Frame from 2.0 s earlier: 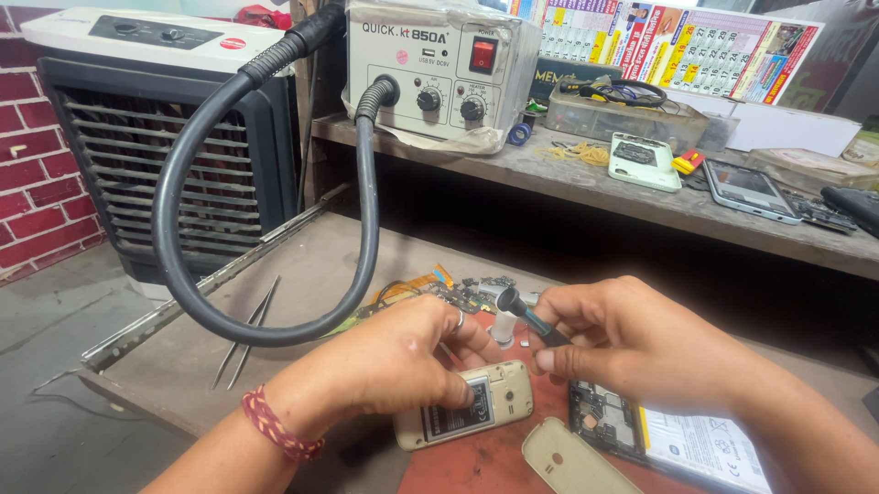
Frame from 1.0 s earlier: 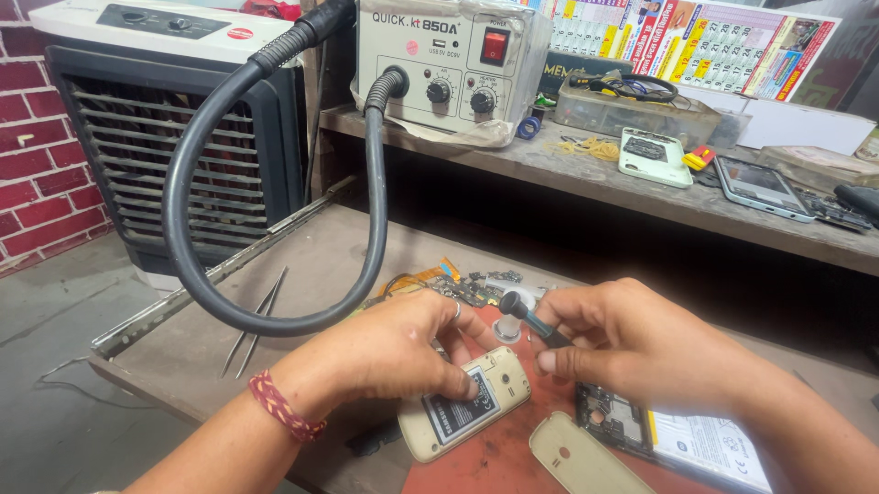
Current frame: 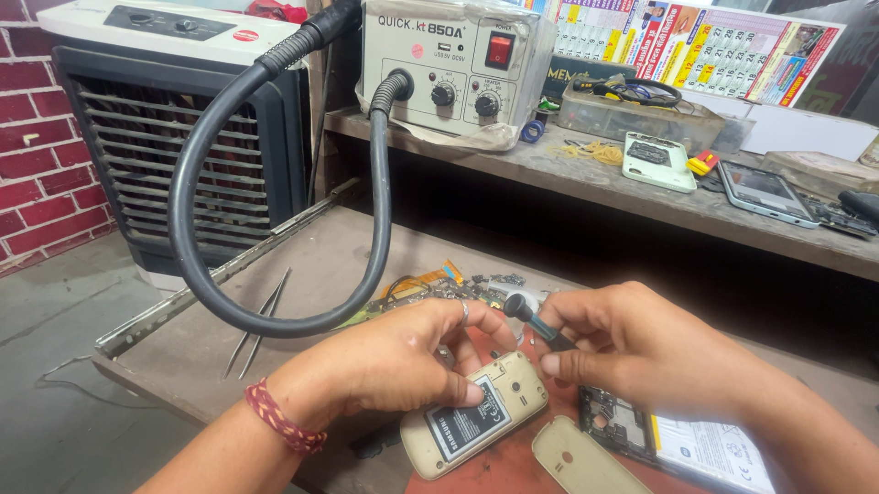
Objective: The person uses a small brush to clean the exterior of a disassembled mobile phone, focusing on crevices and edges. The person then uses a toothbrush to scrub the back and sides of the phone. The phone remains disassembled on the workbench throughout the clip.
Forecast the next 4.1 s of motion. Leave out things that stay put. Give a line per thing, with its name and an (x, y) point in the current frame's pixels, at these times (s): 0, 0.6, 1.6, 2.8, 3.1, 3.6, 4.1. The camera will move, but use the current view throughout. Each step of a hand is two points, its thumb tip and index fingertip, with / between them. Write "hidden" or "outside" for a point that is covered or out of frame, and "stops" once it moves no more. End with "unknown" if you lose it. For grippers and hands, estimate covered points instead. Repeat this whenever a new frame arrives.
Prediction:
beige Samsung phone: (474, 413) (479, 424) (474, 418) (474, 418) (474, 418) (470, 418) (481, 365)
black and teal screwdriver: (547, 332) (547, 340) (523, 329) (529, 291) (523, 289) (524, 291) (564, 251)
left hand: (474, 402)/(513, 359) (487, 408)/(511, 344) (506, 342)/(508, 352) (442, 338)/(448, 334) (468, 359)/(474, 344) (469, 427)/(492, 357) (492, 330)/(493, 299)
right hand: (545, 372)/(538, 372) (544, 382)/(535, 375) (515, 357)/(512, 338) (512, 314)/(516, 303) (513, 303)/(505, 284) (515, 305)/(510, 287) (554, 260)/(551, 242)

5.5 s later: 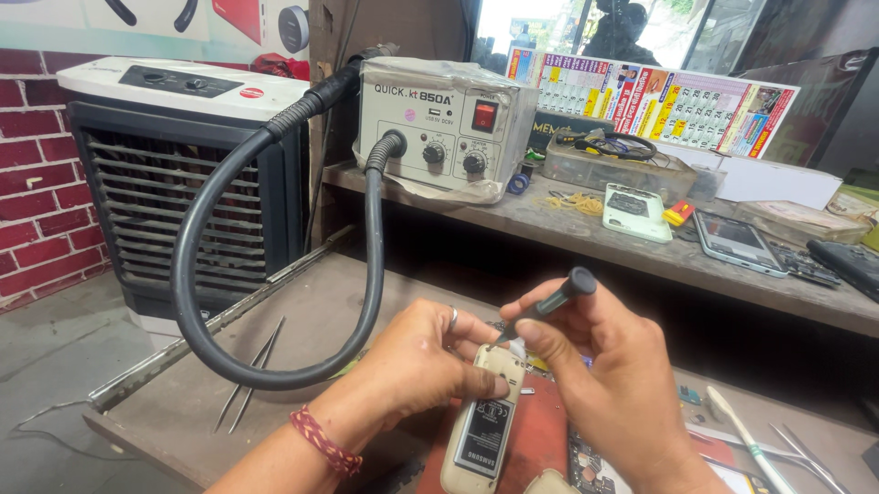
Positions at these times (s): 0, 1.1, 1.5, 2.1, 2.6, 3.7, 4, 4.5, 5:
beige Samsung phone: (483, 423) (489, 439) (489, 444) (488, 445) (488, 452) (487, 463) (481, 459) (488, 465) (489, 454)
black and teal screwdriver: (540, 309) (535, 310) (528, 315) (532, 313) (523, 316) (523, 320) (531, 323) (525, 334) (554, 310)
left hand: (501, 392)/(503, 356) (511, 405)/(522, 367) (507, 411)/(525, 378) (506, 416)/(521, 378) (508, 423)/(527, 389) (505, 426)/(520, 399) (503, 415)/(517, 387) (509, 428)/(523, 398) (507, 417)/(523, 385)
right hand: (522, 329)/(526, 307) (526, 331)/(514, 312) (498, 334)/(532, 341) (519, 343)/(509, 326) (498, 344)/(535, 346) (498, 352)/(516, 329) (515, 358)/(499, 336) (490, 372)/(524, 365) (540, 323)/(519, 304)

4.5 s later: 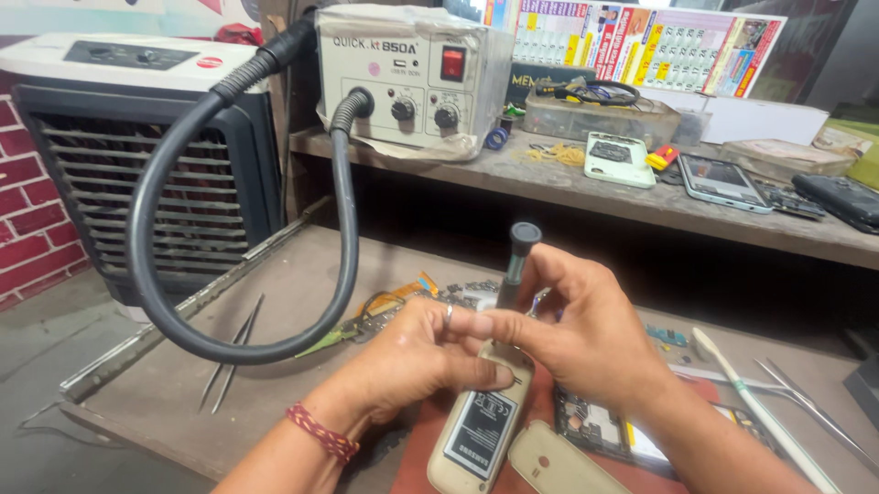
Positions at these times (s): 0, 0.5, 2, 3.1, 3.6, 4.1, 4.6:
beige Samsung phone: (481, 419) (480, 408) (473, 401) (460, 394) stops
black and teal screwdriver: (511, 281) (540, 254) (553, 253) (531, 275) (529, 284) (521, 275) (536, 274)
left hand: (499, 380)/(513, 349) (496, 369)/(513, 336) (488, 363)/(502, 331) (481, 351)/(496, 322) (480, 358)/(497, 331) (477, 355)/(496, 332) (478, 343)/(498, 316)
right hand: (476, 324)/(512, 315) (526, 268)/(504, 251) (526, 265)/(533, 258) (505, 300)/(512, 286) (489, 314)/(519, 305) (496, 303)/(499, 284) (518, 307)/(515, 295)

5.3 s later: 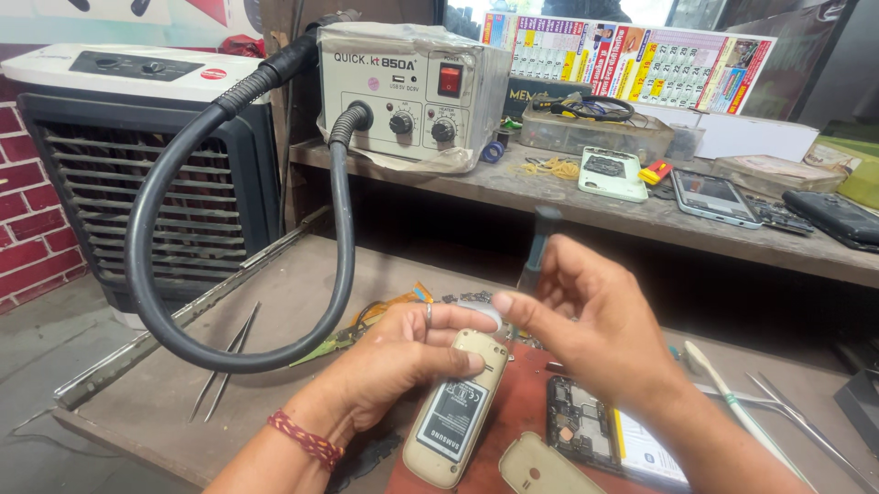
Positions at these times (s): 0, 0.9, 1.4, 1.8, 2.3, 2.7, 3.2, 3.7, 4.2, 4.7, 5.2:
beige Samsung phone: (456, 406) (451, 400) (453, 404) (449, 406) (444, 412) (449, 414) (445, 409) (427, 390) (425, 396) (450, 399) (441, 395)
black and teal screwdriver: (530, 272) (527, 273) (527, 275) (518, 281) (516, 292) (537, 287) (510, 302) (532, 298) (508, 311) (554, 327) (539, 341)
left hand: (476, 365)/(493, 331) (467, 352)/(497, 321) (475, 362)/(495, 327) (472, 359)/(491, 331) (473, 363)/(491, 343) (475, 371)/(495, 340) (469, 365)/(489, 335) (455, 343)/(482, 318) (454, 347)/(478, 329) (471, 346)/(479, 320) (465, 347)/(473, 311)
right hand: (497, 300)/(531, 292) (499, 294)/(510, 280) (500, 298)/(508, 280) (492, 305)/(501, 289) (479, 316)/(507, 307) (488, 296)/(525, 313) (471, 334)/(489, 323) (495, 315)/(503, 292) (516, 321)/(520, 294) (574, 345)/(570, 323) (565, 361)/(561, 345)

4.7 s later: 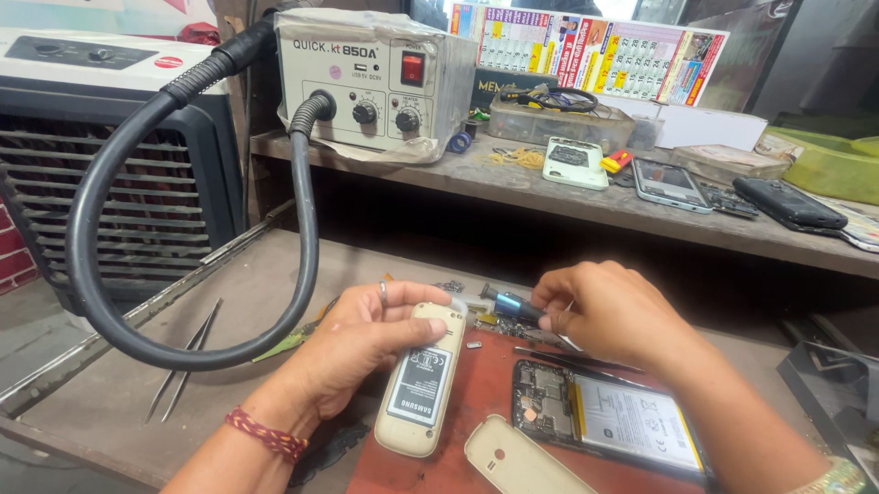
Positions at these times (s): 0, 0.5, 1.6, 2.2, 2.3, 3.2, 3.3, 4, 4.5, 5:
beige Samsung phone: (420, 379) (411, 375) (400, 396) (397, 390) (398, 387) (421, 363) (420, 364) (420, 368) (418, 371) (420, 376)
black and teal screwdriver: (525, 312) (511, 325) stops
white toothbrush: hidden hidden (725, 452) (662, 373) (611, 362) (472, 288) (471, 288) (479, 295) (471, 297) (464, 299)
left hand: (439, 326)/(448, 302) (433, 327)/(442, 293) (418, 340)/(428, 308) (417, 335)/(432, 305) (417, 335)/(434, 305) (431, 314)/(449, 286) (431, 317)/(449, 289) (433, 324)/(455, 295) stops
right hand: (539, 323)/(536, 303) (531, 339)/(529, 324) (677, 390)/(690, 384) (621, 327)/(639, 315) (563, 321)/(582, 313) (489, 299)/(486, 295) (490, 302)/(487, 299) (493, 306)/(490, 303) (482, 307)/(484, 312) (474, 308)/(473, 310)

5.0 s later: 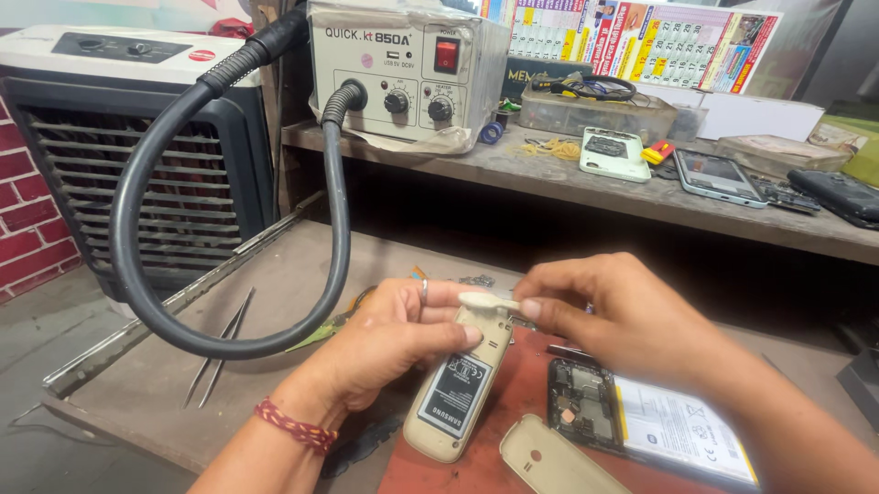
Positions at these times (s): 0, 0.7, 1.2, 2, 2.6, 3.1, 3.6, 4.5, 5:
beige Samsung phone: (459, 383) (422, 339) (425, 342) (423, 345) (423, 346) (424, 348) (425, 351) (423, 359) (424, 360)
white toothbrush: (514, 305) (517, 291) (500, 321) (485, 335) (466, 359) (477, 342) (522, 293) (521, 306) (522, 302)
left hand: (471, 334)/(494, 302) (437, 281)/(469, 263) (439, 284)/(473, 261) (439, 293)/(477, 274) (441, 296)/(479, 276) (443, 298)/(481, 282) (450, 300)/(488, 288) (454, 307)/(497, 293) (449, 308)/(495, 295)
right hand: (517, 312)/(515, 313) (528, 306)/(514, 303) (513, 322)/(499, 315) (500, 341)/(482, 327) (484, 365)/(469, 351) (487, 351)/(472, 336) (528, 299)/(521, 292) stops

